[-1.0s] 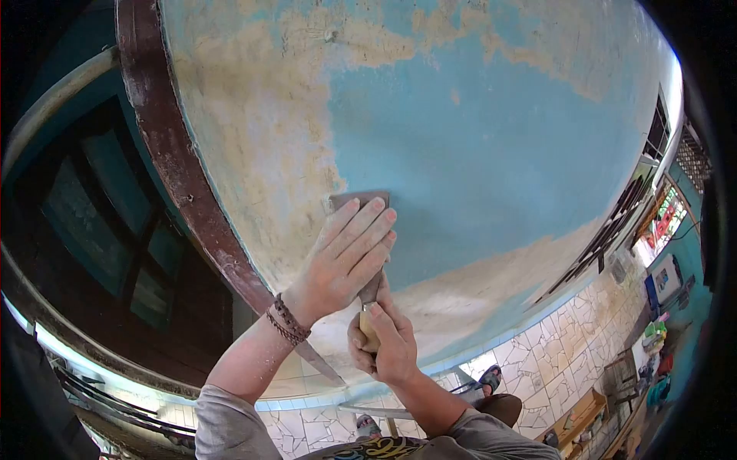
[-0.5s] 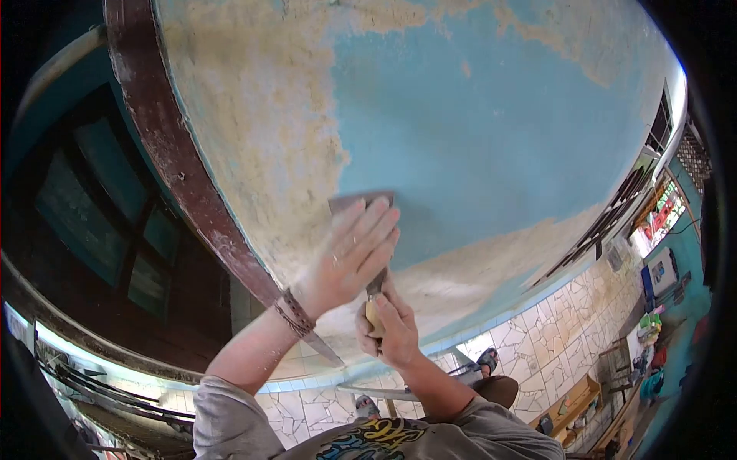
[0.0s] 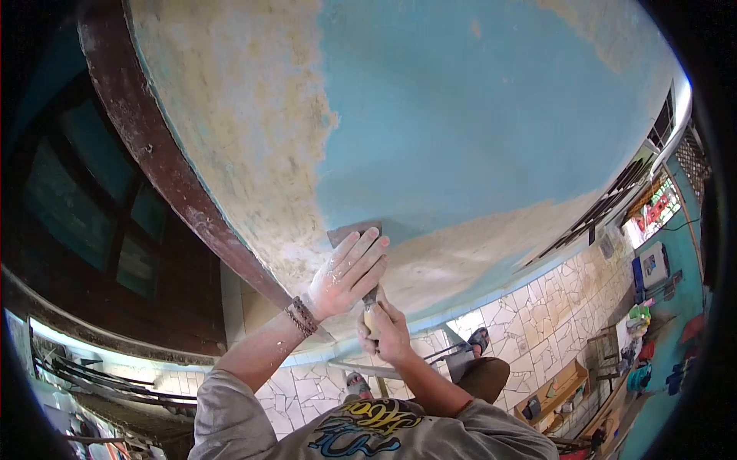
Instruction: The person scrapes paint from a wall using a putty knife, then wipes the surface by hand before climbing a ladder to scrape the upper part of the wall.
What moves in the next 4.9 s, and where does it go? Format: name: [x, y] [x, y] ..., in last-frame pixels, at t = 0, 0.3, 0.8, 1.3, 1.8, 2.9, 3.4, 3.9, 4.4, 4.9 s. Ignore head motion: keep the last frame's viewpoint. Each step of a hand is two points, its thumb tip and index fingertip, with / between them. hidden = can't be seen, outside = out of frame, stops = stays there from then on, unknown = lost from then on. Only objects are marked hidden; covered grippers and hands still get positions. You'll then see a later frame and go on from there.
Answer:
putty knife with yellowish handle: [366, 284] [370, 302] [375, 299] [376, 288] [370, 292] [364, 296] [361, 290] [361, 280] stops
left hand: [371, 276]/[383, 257] [366, 303]/[382, 279] [371, 291]/[389, 266] [378, 287]/[396, 264] [375, 291]/[388, 272] [364, 291]/[380, 265] [361, 282]/[377, 255] [363, 275]/[377, 244] [364, 275]/[379, 243] unknown
right hand: [373, 306]/[361, 290] [378, 316]/[364, 310] [383, 313]/[372, 313] [382, 303]/[367, 299] [377, 303]/[367, 316] [370, 306]/[355, 324] [367, 301]/[350, 321] [364, 288]/[348, 311] stops

